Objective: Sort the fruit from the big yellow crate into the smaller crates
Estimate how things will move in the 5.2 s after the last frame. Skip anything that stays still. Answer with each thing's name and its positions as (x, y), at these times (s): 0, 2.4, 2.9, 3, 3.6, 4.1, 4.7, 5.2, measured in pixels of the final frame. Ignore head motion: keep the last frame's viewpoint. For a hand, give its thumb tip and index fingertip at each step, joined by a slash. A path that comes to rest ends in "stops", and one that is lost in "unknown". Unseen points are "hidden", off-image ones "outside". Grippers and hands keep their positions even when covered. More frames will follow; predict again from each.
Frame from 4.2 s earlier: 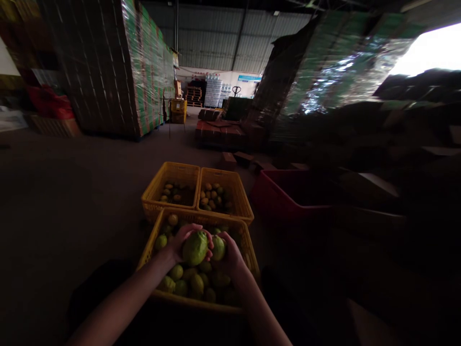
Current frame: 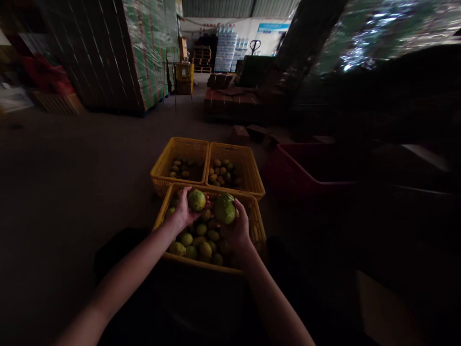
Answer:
long smooth green-yellow lemon: hidden hidden hidden hidden hidden (223, 215) (248, 215) (272, 223)
left hand: (192, 186)/(206, 189) (183, 234)/(182, 229) (181, 226)/(179, 222) (181, 227)/(180, 222) (180, 232)/(179, 225) (162, 242)/(161, 239) (180, 223)/(182, 216) (201, 220)/(198, 210)
right hand: (233, 198)/(221, 199) (221, 216)/(223, 216) (227, 211)/(231, 209) (230, 211)/(231, 208) (221, 226)/(216, 216) (215, 218)/(221, 216) (244, 216)/(244, 220) (270, 220)/(266, 222)

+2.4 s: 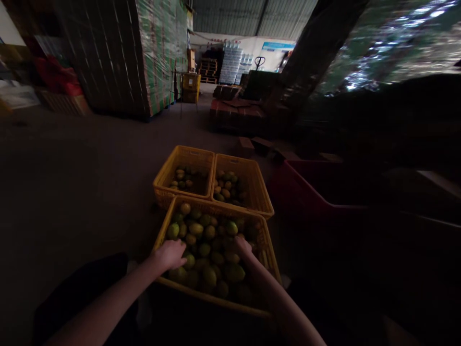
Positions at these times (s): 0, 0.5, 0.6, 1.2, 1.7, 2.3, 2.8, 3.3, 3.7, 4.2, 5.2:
long smooth green-yellow lemon: hidden hidden hidden hidden (230, 240) (264, 250) (291, 261) (273, 262) (246, 264) (235, 259) (212, 250)
round yellow lemon: hidden hidden hidden hidden hidden hidden hidden (203, 238) (211, 250) (224, 252) (238, 248)
left hand: (185, 260)/(183, 253) (183, 251)/(180, 244) (184, 252)/(182, 244) (183, 259)/(180, 249) (160, 268)/(159, 263) (180, 243)/(183, 233) (203, 240)/(200, 227) (203, 218)/(212, 227) (210, 227)/(213, 231) (222, 225)/(230, 223) (220, 228)/(216, 242)
right hand: (226, 238)/(227, 237) (231, 231)/(236, 228) (234, 231)/(236, 228) (225, 249)/(220, 236) (222, 244)/(227, 240) (261, 252)/(258, 254) (291, 258)/(284, 258) (282, 253)/(269, 244) (250, 239)/(242, 246) (226, 244)/(222, 222) (246, 230)/(242, 241)

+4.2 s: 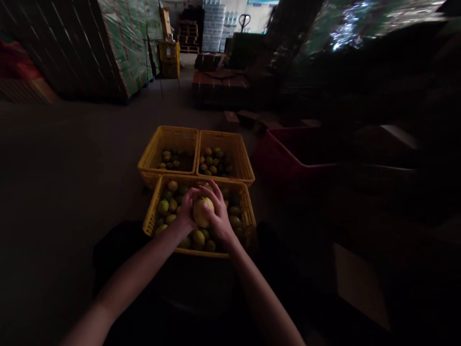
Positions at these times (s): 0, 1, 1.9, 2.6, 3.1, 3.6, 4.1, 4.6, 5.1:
long smooth green-yellow lemon: (213, 215) (191, 210) (194, 201) (200, 201) (197, 191) (203, 189) (196, 197) (192, 204) (192, 188)
round yellow lemon: (203, 211) (214, 206) (223, 205) (220, 206) (222, 201) (216, 205) (226, 204) (223, 210) (220, 196)
left hand: (201, 190)/(209, 188) (197, 191)/(193, 203) (194, 187)/(200, 189) (194, 184)/(200, 188) (189, 184)/(202, 183) (200, 182)/(198, 181) (193, 187)/(202, 186) (196, 190)/(198, 194) (182, 180)/(192, 178)
right hand: (202, 203)/(200, 187) (220, 190)/(218, 200) (221, 199)/(223, 193) (229, 192)/(219, 194) (226, 189)/(222, 193) (210, 202)/(216, 195) (227, 196)/(228, 193) (229, 192)/(220, 199) (232, 188)/(223, 185)

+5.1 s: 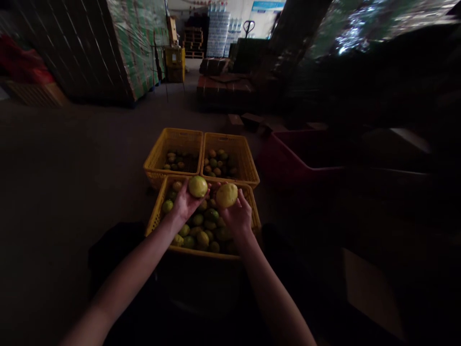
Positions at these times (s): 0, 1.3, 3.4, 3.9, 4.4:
long smooth green-yellow lemon: (197, 186) (199, 210) hidden hidden hidden
round yellow lemon: (226, 195) (232, 216) (228, 207) hidden hidden
left hand: (188, 178)/(198, 177) (204, 187)/(207, 198) (181, 198)/(185, 198) (180, 236)/(180, 236) (179, 238)/(176, 235)
right hand: (237, 188)/(229, 184) (235, 196)/(230, 202) (236, 193)/(236, 194) unknown

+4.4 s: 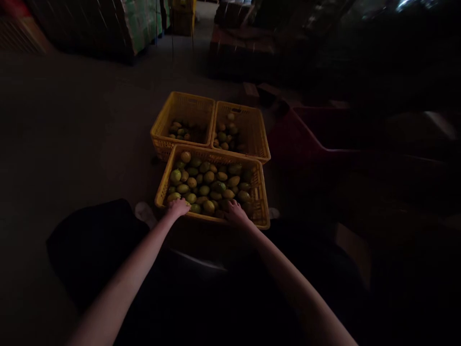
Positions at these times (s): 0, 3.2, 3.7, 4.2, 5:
wrinkled yellow-green lemon: hidden (218, 163) (217, 163) (217, 163) (238, 148)
plump green lemon: hidden (248, 160) (245, 155) (233, 153) (213, 149)
left hand: (188, 206)/(184, 203) (218, 145)/(235, 143) unknown

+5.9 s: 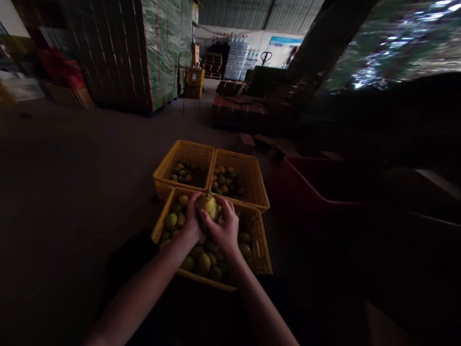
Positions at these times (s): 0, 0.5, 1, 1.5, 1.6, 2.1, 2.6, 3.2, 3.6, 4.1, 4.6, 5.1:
wrinkled yellow-green lemon: (207, 208) (209, 215) (213, 219) (217, 223) (217, 223) (233, 220) (219, 209) (201, 204) (200, 208) (206, 221) (199, 209) (199, 210)
plump green lemon: hidden hidden (231, 223) (249, 230) (248, 230) (257, 227) (240, 214) (228, 213) (235, 221) (241, 233) (234, 225) (229, 220)
left hand: (201, 191)/(205, 198) (206, 199)/(210, 204) unknown
right hand: (202, 210)/(209, 198) (219, 202)/(218, 193) (227, 216)/(228, 216) (242, 240)/(251, 224) (245, 238)/(251, 224) (245, 231)/(271, 219) (232, 219)/(249, 204) (232, 203)/(228, 205) (247, 202)/(232, 201) (249, 219)/(236, 219) unknown

